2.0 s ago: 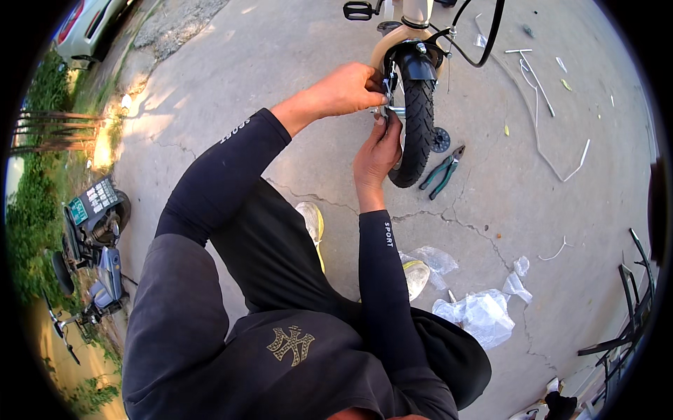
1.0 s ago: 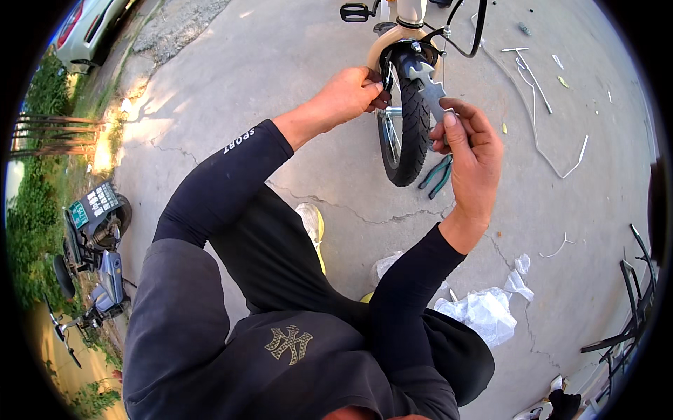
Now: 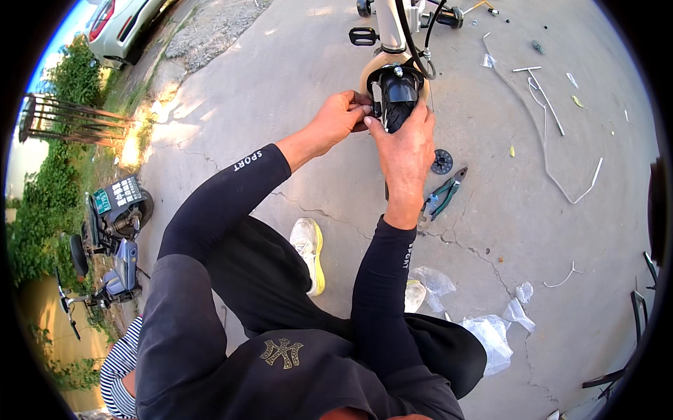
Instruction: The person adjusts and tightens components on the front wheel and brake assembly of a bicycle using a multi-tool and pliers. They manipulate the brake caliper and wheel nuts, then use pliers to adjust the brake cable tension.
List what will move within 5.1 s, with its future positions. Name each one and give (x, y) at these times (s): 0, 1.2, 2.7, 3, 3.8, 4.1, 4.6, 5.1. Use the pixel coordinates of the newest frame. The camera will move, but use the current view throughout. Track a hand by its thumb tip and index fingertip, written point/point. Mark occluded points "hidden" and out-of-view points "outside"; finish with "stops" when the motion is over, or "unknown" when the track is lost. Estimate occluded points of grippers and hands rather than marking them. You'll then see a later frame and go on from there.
small white and beige bicycle: (394, 61) (411, 65) (423, 68) (426, 60) (409, 43) stops
left hand: (367, 105)/(373, 105) (369, 127)/(394, 108) (385, 88)/(437, 80) (379, 94)/(408, 76) (402, 99)/(435, 83) (405, 96)/(436, 85) (415, 95)/(438, 81) (415, 96)/(437, 82)
right hand: (376, 118)/(428, 99) (386, 118)/(431, 113) (403, 126)/(436, 121) (413, 125)/(443, 117) (413, 112)/(436, 99) (412, 112)/(433, 98) (444, 142)/(450, 140) (433, 105)/(421, 102)

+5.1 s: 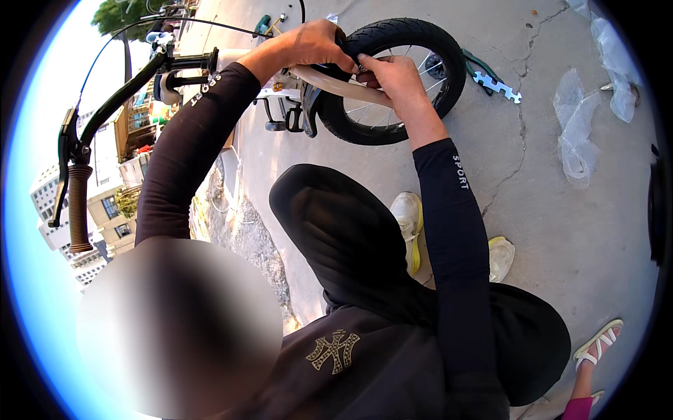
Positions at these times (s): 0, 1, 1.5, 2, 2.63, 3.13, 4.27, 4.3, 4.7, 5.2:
flat silver multi-tool wrench: (497, 87) (497, 87) (497, 87) (497, 87) (497, 87) (497, 87) (393, 50) (391, 51) (385, 52) (395, 65)
right hand: (361, 56)/(362, 71) (364, 59)/(362, 69) (358, 72)/(368, 66) (355, 71)/(372, 59) (354, 72)/(372, 61) (379, 80)/(387, 67) (412, 46)/(414, 40) (411, 43)/(413, 39) (405, 41)/(406, 38) (416, 61)/(412, 54)

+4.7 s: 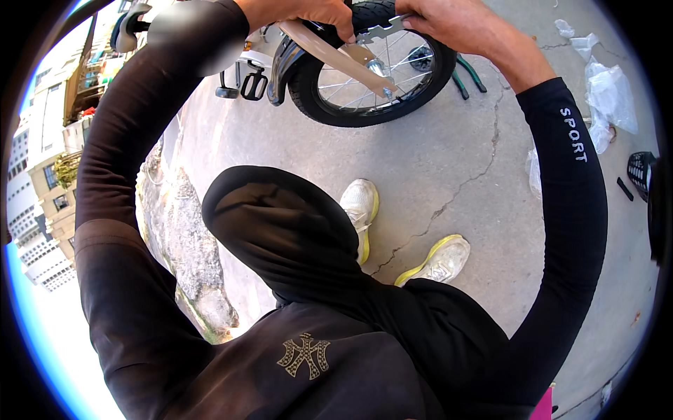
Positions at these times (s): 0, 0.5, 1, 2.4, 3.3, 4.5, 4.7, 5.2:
flat silver multi-tool wrench: (389, 28) (387, 45) (403, 43) (388, 45) (389, 44) (391, 36) (389, 37) (387, 47)
right hand: (414, 24)/(414, 21) (410, 48)/(408, 39) (424, 45)/(419, 37) (407, 42)/(403, 36) (409, 37)/(404, 30) (418, 32)/(419, 30) (418, 35)/(418, 33) (405, 49)/(403, 42)

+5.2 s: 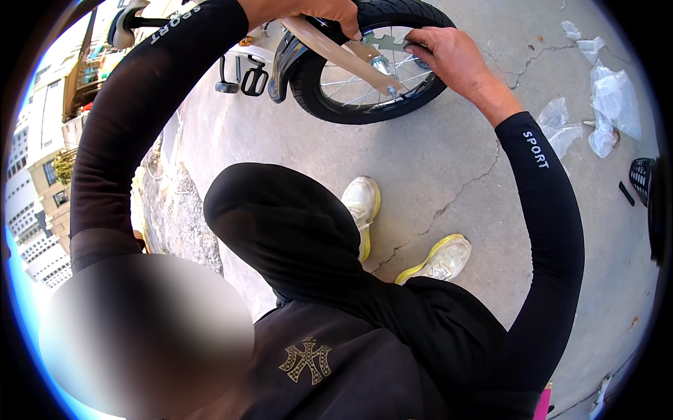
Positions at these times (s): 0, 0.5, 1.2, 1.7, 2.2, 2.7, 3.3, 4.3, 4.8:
flat silver multi-tool wrench: (392, 44) (386, 48) (393, 34) (392, 38) (388, 36) (389, 42) (388, 49) (375, 35) (382, 30)
left hand: (350, 33)/(336, 21) (351, 33)/(337, 21) (348, 31)/(337, 19) (352, 41)/(343, 14) (347, 35)/(334, 20) (349, 37)/(334, 20) (346, 39)/(335, 20) (352, 34)/(338, 22) (349, 42)/(346, 35)
right hand: (411, 46)/(408, 39) (402, 54)/(399, 47) (424, 28)/(418, 23) (404, 34)/(410, 31) (390, 37)/(405, 32) (389, 48)/(403, 46) (385, 54)/(396, 54) (385, 22)/(397, 25) (404, 19)/(414, 22)

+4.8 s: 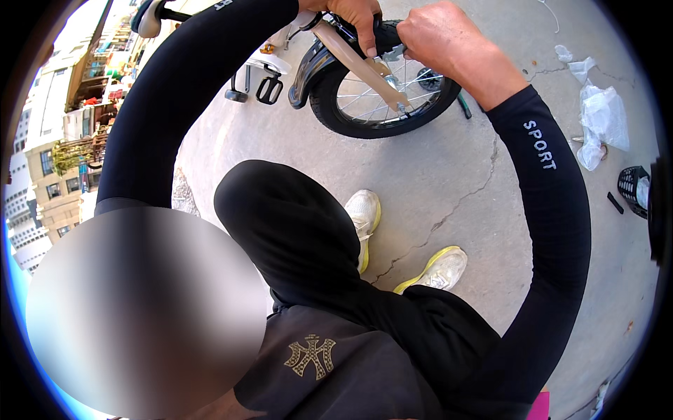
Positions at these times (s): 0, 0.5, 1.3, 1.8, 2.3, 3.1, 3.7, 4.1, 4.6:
flat silver multi-tool wrench: (397, 50) (402, 48) (394, 50) (396, 56) (399, 62) (477, 40) (407, 54) stops
left hand: (369, 58)/(364, 53) (370, 51)/(362, 42) (369, 51)/(357, 41) (365, 52)/(357, 39) (366, 54)/(360, 39) (384, 47)/(366, 19) (370, 90)/(366, 62) stops
right hand: (417, 42)/(426, 45) (418, 44)/(428, 45) (410, 49)/(422, 50) (399, 58)/(416, 55) (398, 66)/(413, 65) (460, 47)/(469, 47) (391, 51)/(386, 63) (395, 47)/(387, 59) (388, 49)/(387, 60)

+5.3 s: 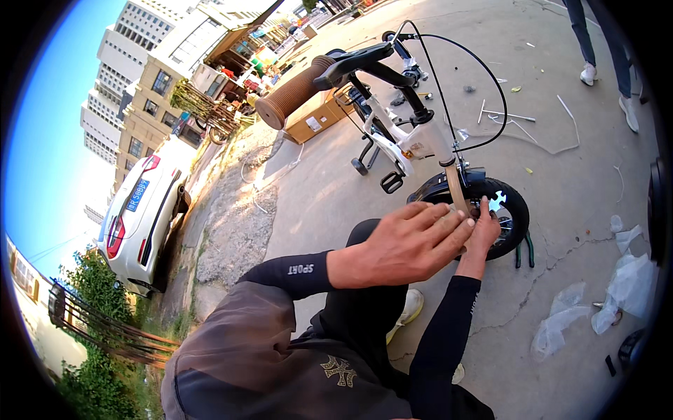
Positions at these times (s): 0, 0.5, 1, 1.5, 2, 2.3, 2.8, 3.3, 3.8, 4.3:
flat silver multi-tool wrench: (494, 206) (516, 217) (523, 220) (524, 216) (521, 217) (508, 220) (500, 218) (476, 222) (458, 227) (460, 227)
small white and beige bicycle: (449, 166) (443, 169) (435, 174) (431, 176) (431, 173) (427, 172) (430, 170) (425, 167) (420, 168) (399, 155)
left hand: (446, 239)/(460, 209) (266, 123)/(265, 82) (246, 134)/(251, 112) (236, 131)/(243, 114) (237, 134)/(245, 120) (243, 135)/(251, 120) (251, 123)/(261, 106) (259, 121)/(269, 103) (266, 113)/(273, 97) (268, 105)/(276, 90)
right hand: (485, 195)/(478, 205) (508, 214)/(510, 221) (514, 216)/(515, 223) (514, 215)/(519, 220) (509, 218)/(515, 224) (498, 221)/(502, 228) (489, 221)/(494, 227) (468, 228)/(469, 229) (460, 236)/(458, 236) (455, 238)/(456, 238)

